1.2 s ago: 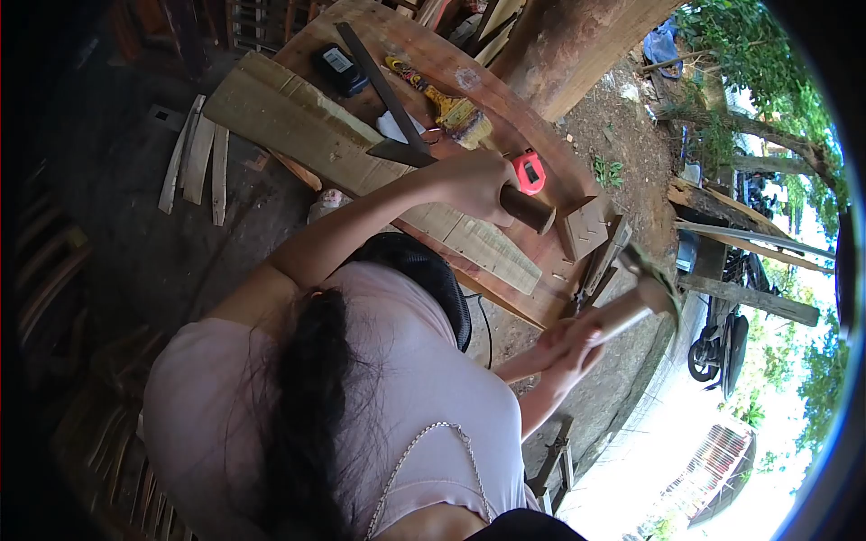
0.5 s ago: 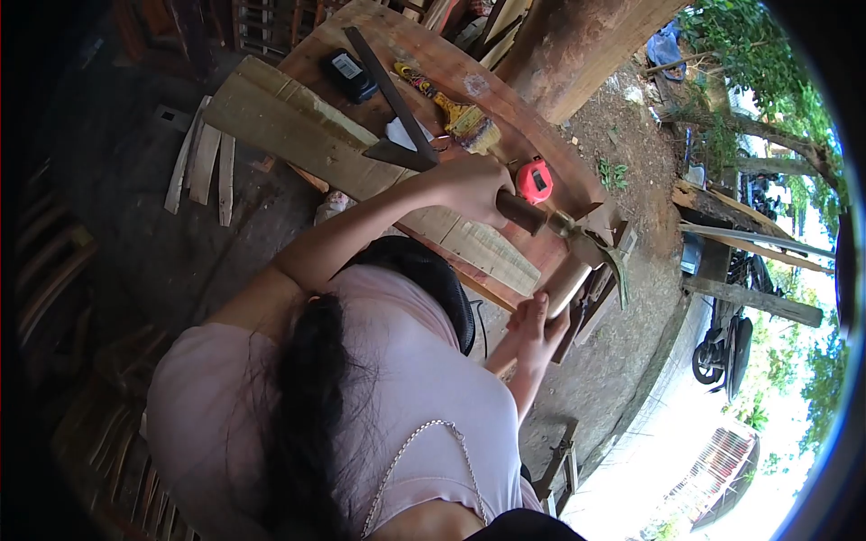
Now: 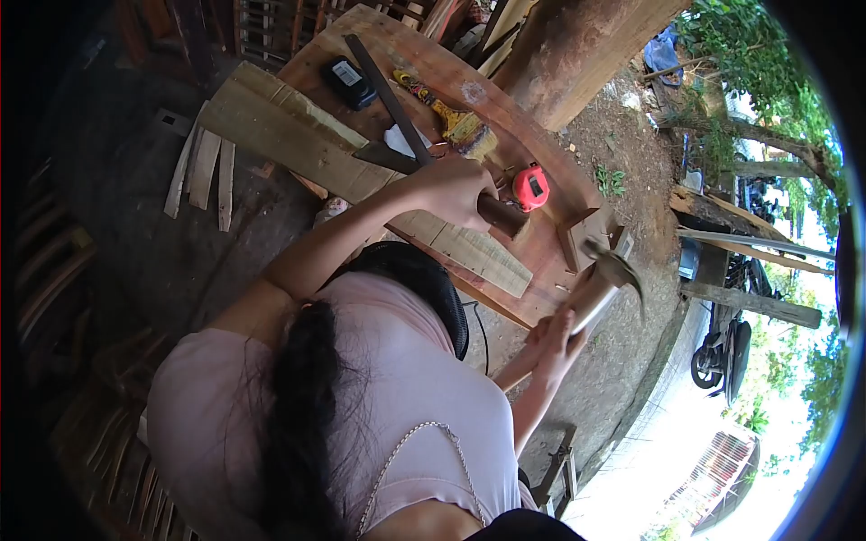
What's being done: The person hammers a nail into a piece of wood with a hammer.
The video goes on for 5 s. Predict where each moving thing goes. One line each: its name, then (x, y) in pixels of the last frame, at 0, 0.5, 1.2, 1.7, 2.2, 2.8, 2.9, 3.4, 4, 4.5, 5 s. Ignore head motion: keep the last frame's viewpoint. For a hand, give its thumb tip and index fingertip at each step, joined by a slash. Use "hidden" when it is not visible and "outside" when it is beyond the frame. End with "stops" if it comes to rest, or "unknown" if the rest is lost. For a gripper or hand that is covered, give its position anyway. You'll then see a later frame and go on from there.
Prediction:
claw hammer with wooden handle: (585, 303) (616, 312) (546, 286) (551, 284) (566, 289) (557, 304) (586, 316) (590, 315) (520, 277) (561, 285) (558, 261)
chisel with wooden handle: (441, 185) (439, 177) (425, 171) (418, 195) (420, 189) (418, 181) (418, 180) (414, 170) (399, 158) (385, 145) (379, 138)
left hand: (479, 222)/(477, 207) (478, 218)/(477, 202) (463, 212)/(453, 199) (461, 243)/(457, 224) (460, 232)/(457, 212) (463, 210)/(451, 199) (465, 208)/(453, 196) (465, 195)/(450, 184) (443, 179)/(428, 172) (430, 167)/(422, 157) (423, 156)/(411, 147)
right hand: (568, 307)/(562, 299) (604, 311)/(586, 307) (528, 293)/(527, 300) (549, 297)/(531, 297) (566, 305)/(547, 296) (539, 328)/(529, 303) (566, 336)/(560, 299) (564, 318)/(542, 301) (501, 280)/(512, 276) (532, 283)/(542, 273) (522, 258)/(525, 256)

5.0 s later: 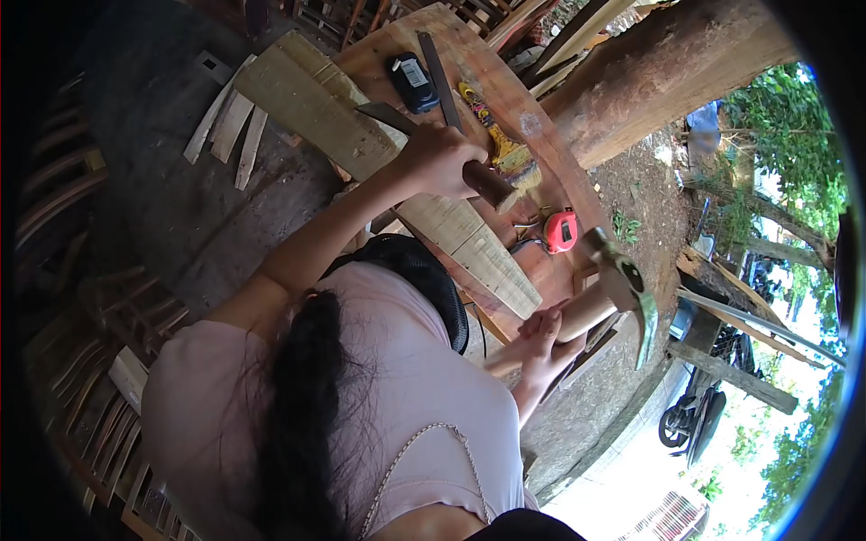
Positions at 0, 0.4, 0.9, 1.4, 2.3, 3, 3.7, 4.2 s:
claw hammer with wooden handle: (578, 316) (549, 283) (521, 260) (514, 277) (519, 247) (510, 282) (574, 352) (565, 338)
chisel with wooden handle: (436, 151) (391, 132) (247, 79) (293, 89) (488, 267) (497, 235) (500, 228) (494, 216)
long tapered pale wooden plank: (387, 164) (387, 164) (394, 164) (417, 200) stops
left hand: (474, 181)/(465, 170) (433, 161)/(433, 150) (274, 82)/(248, 72) (328, 100)/(304, 77) (510, 309)/(511, 295) (518, 274)/(530, 262) (527, 269)/(531, 252) (526, 249)/(533, 237)
right hand: (548, 308)/(548, 303) (531, 280)/(527, 290) (506, 262)/(503, 278) (500, 281)/(494, 293) (496, 291)/(503, 282) (509, 277)/(503, 280) (555, 354)/(549, 344) (549, 339)/(549, 329)

